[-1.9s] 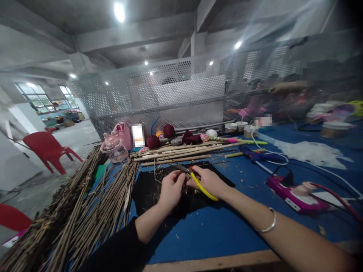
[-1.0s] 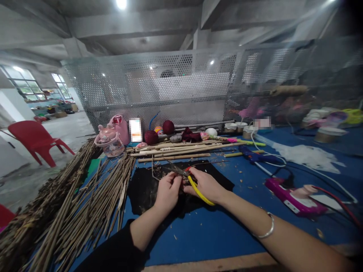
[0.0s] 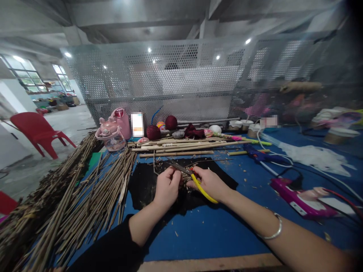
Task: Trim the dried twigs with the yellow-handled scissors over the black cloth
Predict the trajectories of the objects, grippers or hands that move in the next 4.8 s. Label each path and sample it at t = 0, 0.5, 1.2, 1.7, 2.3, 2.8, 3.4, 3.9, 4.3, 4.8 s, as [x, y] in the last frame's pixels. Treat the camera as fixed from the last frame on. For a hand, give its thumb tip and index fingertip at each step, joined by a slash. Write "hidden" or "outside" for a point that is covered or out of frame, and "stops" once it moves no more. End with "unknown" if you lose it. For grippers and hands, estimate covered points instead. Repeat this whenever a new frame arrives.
yellow-handled scissors: [193, 177] [194, 177] [206, 155] [216, 150] [198, 166] [198, 170] [196, 171] stops
long thin dried twig: hidden hidden hidden [211, 142] [199, 199] [204, 201] [204, 200] [205, 203] [203, 203] [202, 203]
left hand: [180, 171]/[181, 179] [179, 169]/[181, 177] [183, 171]/[180, 185] [187, 175]/[188, 179] [184, 169]/[185, 173] [192, 175]/[189, 179] stops
right hand: [187, 183]/[193, 180] [189, 185]/[193, 181] [210, 161]/[210, 160] [210, 157]/[214, 155] [190, 174]/[196, 181] [193, 178]/[194, 183] [191, 181]/[193, 184] [191, 179]/[195, 187] stops

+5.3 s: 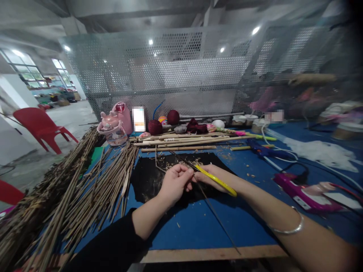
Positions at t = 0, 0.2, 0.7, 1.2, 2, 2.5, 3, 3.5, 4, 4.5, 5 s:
long thin dried twig: [205, 196] [204, 196] [204, 196] [203, 192] [196, 192] [198, 193] [196, 192] [197, 191] stops
left hand: [195, 169]/[189, 173] [194, 168]/[189, 173] [193, 168]/[188, 173] [191, 166]/[190, 171] [189, 164]/[189, 169] [190, 166]/[191, 172] [187, 164]/[189, 169] [189, 162]/[191, 168] [186, 161]/[188, 168] stops
right hand: [195, 177]/[197, 183] [195, 177]/[197, 184] [195, 178]/[195, 185] [195, 172]/[196, 176] [191, 178]/[197, 171] [188, 178]/[196, 172] [190, 177]/[197, 171] [189, 179]/[197, 171] [189, 179]/[195, 171] [188, 181]/[195, 169] [189, 179]/[196, 173]

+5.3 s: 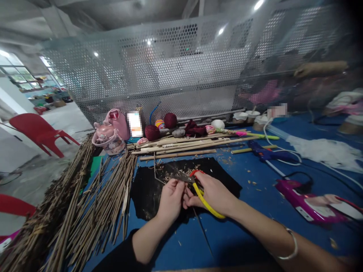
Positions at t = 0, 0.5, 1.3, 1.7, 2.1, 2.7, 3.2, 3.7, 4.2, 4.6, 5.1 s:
long thin dried twig: [193, 208] [194, 206] [190, 204] [189, 196] [188, 205] [187, 204] [187, 203] [187, 202] [189, 200] [191, 202] [191, 203]
left hand: [185, 179]/[187, 185] [188, 180]/[190, 187] [182, 180]/[185, 183] [186, 183]/[187, 185] [190, 186]/[190, 187] [188, 184]/[188, 184] [189, 185]/[189, 186] [186, 183]/[187, 182] [188, 184]/[190, 185] [191, 187]/[192, 189] [188, 185]/[191, 187]

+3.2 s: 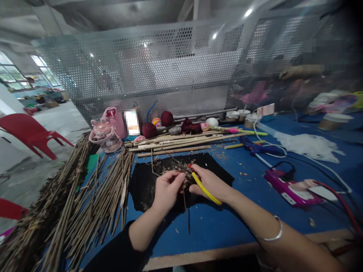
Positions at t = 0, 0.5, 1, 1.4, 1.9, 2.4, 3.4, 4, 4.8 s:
long thin dried twig: [184, 192] [184, 191] [185, 190] [188, 191] [188, 191] [187, 190] [189, 191] [188, 191] [186, 184]

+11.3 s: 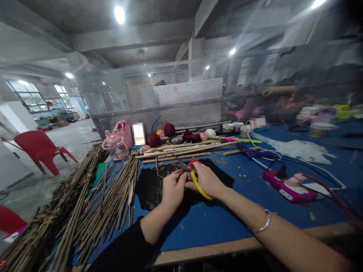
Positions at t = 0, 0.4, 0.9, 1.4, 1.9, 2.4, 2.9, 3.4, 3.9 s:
left hand: [186, 173]/[191, 172] [185, 172]/[189, 174] [186, 173]/[189, 175] [188, 174]/[192, 180] [187, 174]/[190, 179] [186, 173]/[190, 175] [187, 174]/[191, 180] stops

